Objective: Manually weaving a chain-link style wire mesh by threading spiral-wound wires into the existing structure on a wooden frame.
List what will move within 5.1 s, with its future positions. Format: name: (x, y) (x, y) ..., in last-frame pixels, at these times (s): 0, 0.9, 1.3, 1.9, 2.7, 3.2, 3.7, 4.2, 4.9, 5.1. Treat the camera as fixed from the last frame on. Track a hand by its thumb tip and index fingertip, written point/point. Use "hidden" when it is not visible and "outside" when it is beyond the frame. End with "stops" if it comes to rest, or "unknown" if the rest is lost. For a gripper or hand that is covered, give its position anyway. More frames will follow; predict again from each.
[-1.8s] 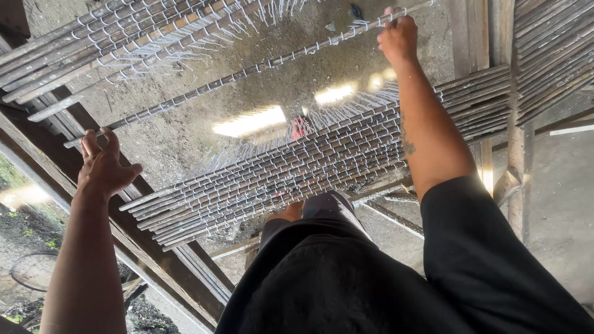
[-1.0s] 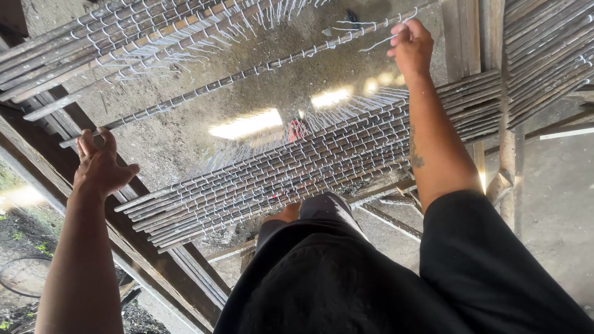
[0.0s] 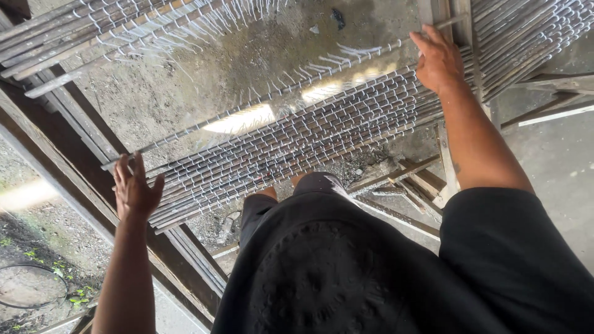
thin wooden rod with white strands: (284, 90) (293, 110) stops
thin wooden rod with white strands: (197, 14) (209, 16) (242, 54) (275, 109) (258, 101) (215, 68) (196, 51) (196, 53) stops
left hand: (162, 177)/(137, 151) (96, 87)/(85, 79) (109, 120)/(106, 118) (138, 154)/(136, 150) (129, 146)/(129, 143) (101, 117)/(96, 109) (99, 101)/(88, 89) stops
right hand: (427, 62)/(413, 30) (381, 209)/(385, 201) (360, 179)/(362, 171) (281, 164)/(274, 155) (184, 155)/(181, 142) (144, 102)/(141, 81) (131, 94)/(131, 108) (133, 90)/(143, 102) (153, 89)/(157, 102) (162, 89)/(162, 99)

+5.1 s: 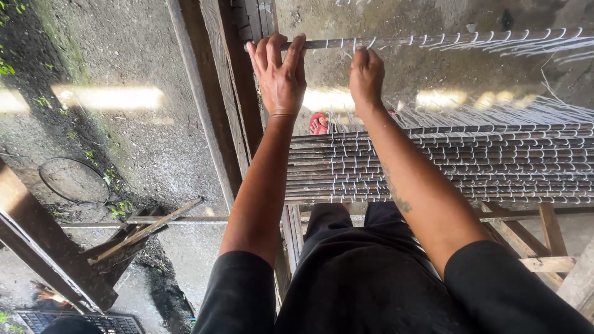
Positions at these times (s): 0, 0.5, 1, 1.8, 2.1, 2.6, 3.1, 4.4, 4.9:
thin wooden rod with white strands: (464, 38) (463, 39) (469, 37) (480, 36) (480, 34) (489, 37) (488, 35) (494, 37) (482, 38)
right hand: (361, 55)/(357, 67) (360, 52)/(359, 68) (355, 36)/(357, 68) (380, 51)/(377, 63) (398, 49)/(391, 70) (408, 55)/(417, 44) (416, 51)/(409, 64) (449, 49)/(440, 62) (450, 29)/(431, 55)

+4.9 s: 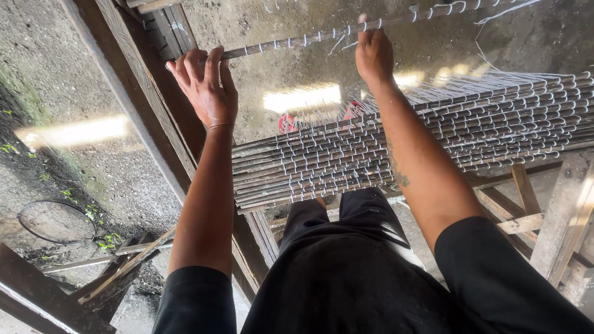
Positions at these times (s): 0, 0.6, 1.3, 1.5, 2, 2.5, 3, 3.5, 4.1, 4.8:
thin wooden rod with white strands: (392, 21) (427, 58) (426, 85) (418, 86) (419, 84) (419, 81) (418, 81) (420, 82) (420, 80) (415, 81)
left hand: (220, 58)/(221, 49) (236, 95)/(233, 89) (250, 123)/(248, 119) (248, 122)/(249, 121) (249, 118)/(247, 118) (249, 119)/(247, 116) stops
right hand: (365, 17)/(359, 44) (456, 120)/(458, 108) (411, 118)/(416, 88) (402, 111)/(400, 83) (429, 95)/(436, 68) (426, 100)/(426, 73) (431, 94)/(441, 67) (458, 94)/(464, 70) (448, 96)/(451, 69) (492, 89)/(499, 63)

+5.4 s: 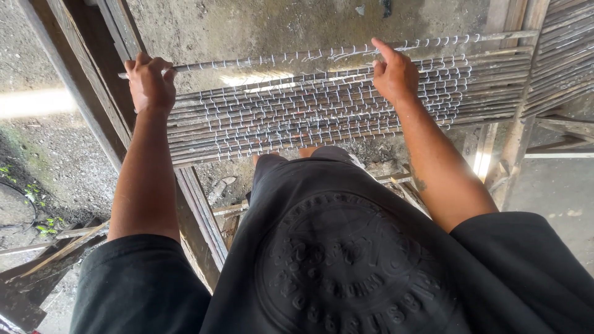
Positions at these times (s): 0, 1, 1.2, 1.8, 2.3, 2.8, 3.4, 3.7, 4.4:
thin wooden rod with white strands: (329, 53) (325, 54) (325, 53) (325, 54) (321, 53) (319, 54) (318, 54) (317, 53) (325, 69)
left hand: (173, 72)/(170, 66) (173, 71)/(170, 67) (174, 71)/(170, 67) (173, 71)/(170, 67) (171, 72)/(168, 68) (172, 72)/(168, 67) (168, 73)/(167, 69) (167, 72)/(166, 67) (175, 85)/(172, 82)
right hand: (377, 64)/(376, 38) (408, 57)/(414, 31) (413, 58)/(421, 28) (426, 60)/(430, 34) (440, 57)/(461, 31) (447, 58)/(452, 31) (458, 57)/(461, 30) (478, 56)/(484, 27) (479, 70)/(471, 40)

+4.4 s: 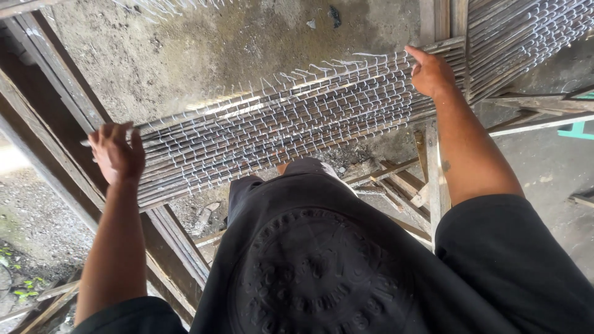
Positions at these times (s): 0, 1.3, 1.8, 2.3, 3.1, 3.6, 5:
thin tan wooden rod with white strands: hidden outside outside (260, 21) (286, 66) (265, 72) (262, 71)
left hand: (135, 128)/(132, 126) (73, 32)/outside (65, 22)/outside (87, 74)/(86, 69) (135, 111)/(130, 103) (114, 135)/(114, 109) (132, 138)/(121, 107)
right hand: (422, 71)/(409, 44) (357, 189)/(357, 179) (352, 184)/(352, 176) (327, 176)/(327, 166) (215, 140)/(204, 130) (165, 122)/(145, 95) (172, 111)/(151, 91)

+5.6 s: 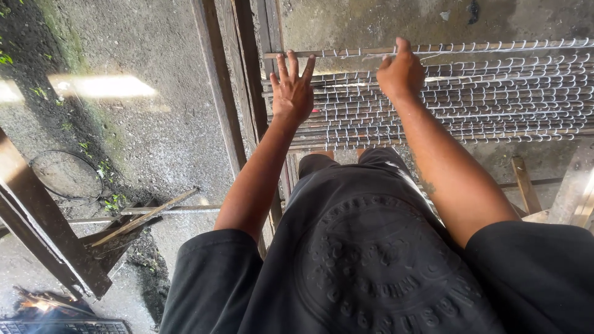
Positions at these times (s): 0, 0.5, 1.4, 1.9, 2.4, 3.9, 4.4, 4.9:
thin tan wooden rod with white strands: (455, 48) (463, 48) (469, 49) (467, 48) (466, 49) (469, 49) (476, 49) (477, 51)
left hand: (305, 87)/(311, 54) (305, 87)/(312, 54) (306, 89)/(312, 54) (304, 88)/(311, 54) (305, 88)/(313, 54) (305, 90)/(313, 54) (310, 94)/(316, 55) (314, 97)/(320, 57)
right hand: (389, 59)/(400, 39) (397, 65)/(397, 43) (414, 63)/(417, 36) (409, 63)/(405, 40) (425, 62)/(426, 36) (450, 63)/(442, 42) (460, 61)/(453, 38) (483, 62)/(487, 41)

